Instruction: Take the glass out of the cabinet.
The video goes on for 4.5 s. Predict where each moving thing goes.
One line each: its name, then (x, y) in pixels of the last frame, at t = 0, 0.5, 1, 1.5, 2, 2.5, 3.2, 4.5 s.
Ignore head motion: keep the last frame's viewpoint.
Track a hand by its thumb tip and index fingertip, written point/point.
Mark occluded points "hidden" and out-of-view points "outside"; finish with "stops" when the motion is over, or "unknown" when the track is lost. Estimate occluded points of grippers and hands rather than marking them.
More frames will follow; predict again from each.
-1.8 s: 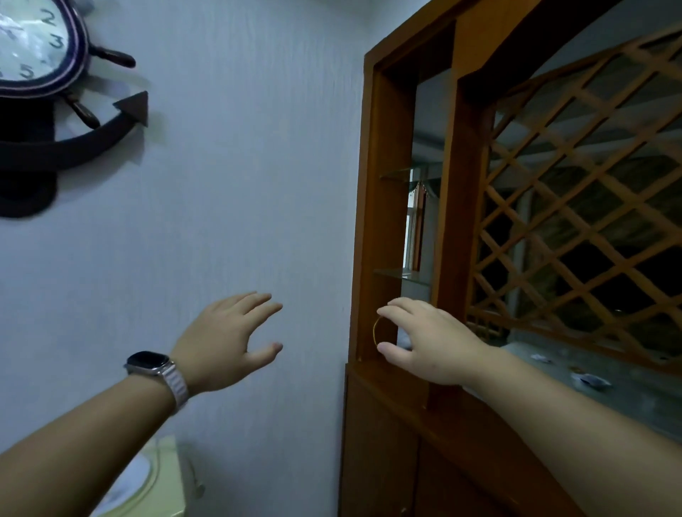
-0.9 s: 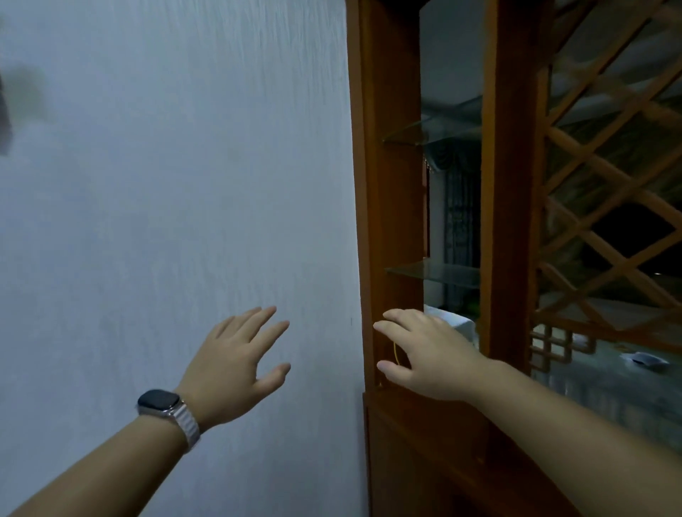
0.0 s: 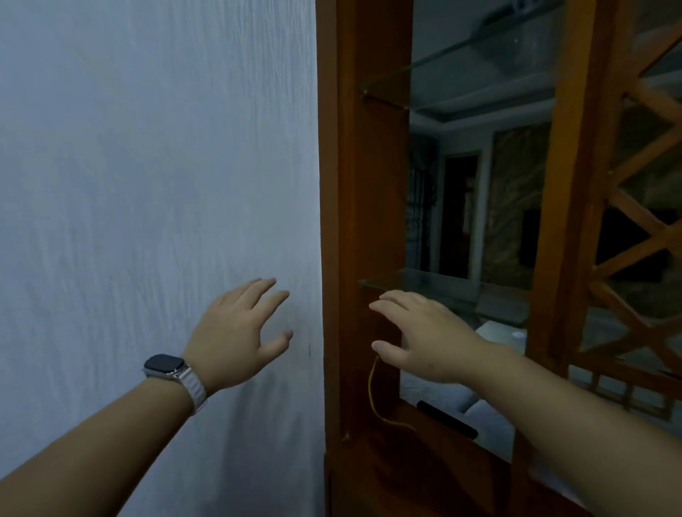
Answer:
clear drinking glass: (524, 23) (524, 23) (524, 23) (524, 23) (524, 23) (520, 12) outside (348, 191)
left hand: (290, 334)/(282, 299) (307, 232)/(307, 206) (364, 109)/(362, 78) (446, 15)/outside (500, 24)/(500, 18) (508, 28)/(523, 23) outside (342, 187)/(346, 163)
right hand: (369, 339)/(366, 297) (350, 243)/(357, 210) (398, 97)/(407, 59) outside outside (509, 12)/(519, 5) outside (342, 207)/(360, 182)

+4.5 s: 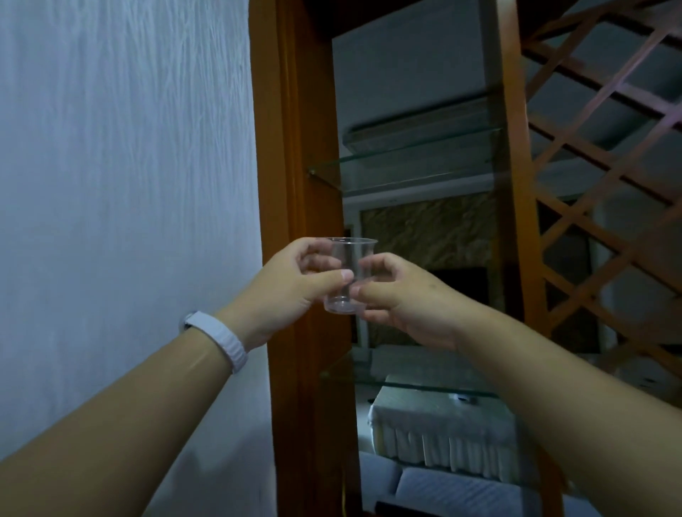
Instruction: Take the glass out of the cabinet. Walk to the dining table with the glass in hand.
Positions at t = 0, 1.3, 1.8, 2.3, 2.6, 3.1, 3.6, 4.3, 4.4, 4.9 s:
clear drinking glass: (348, 275) outside hidden hidden hidden hidden hidden hidden hidden hidden
left hand: (346, 271)/(339, 243) outside unknown
right hand: (348, 294)/(351, 264) outside unknown

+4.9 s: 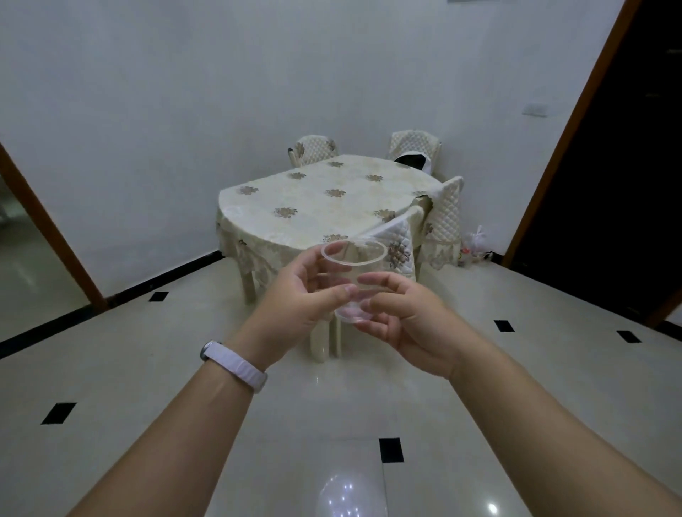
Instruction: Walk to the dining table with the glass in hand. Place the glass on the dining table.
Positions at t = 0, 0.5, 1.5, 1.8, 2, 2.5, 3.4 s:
clear drinking glass: (354, 279) (328, 225) (336, 164) (326, 161) (316, 152) (306, 154) (321, 191)
left hand: (353, 292)/(346, 247) (325, 233)/(321, 203) (338, 163)/(329, 150) (326, 163)/(321, 151) (314, 152)/(312, 141) (304, 153)/(304, 145) (322, 192)/(318, 184)
right hand: (362, 309)/(354, 281) (336, 244)/(332, 226) (340, 175)/(336, 168) (329, 172)/(327, 166) (317, 164)/(317, 157) (307, 162)/(309, 158) (326, 198)/(322, 192)

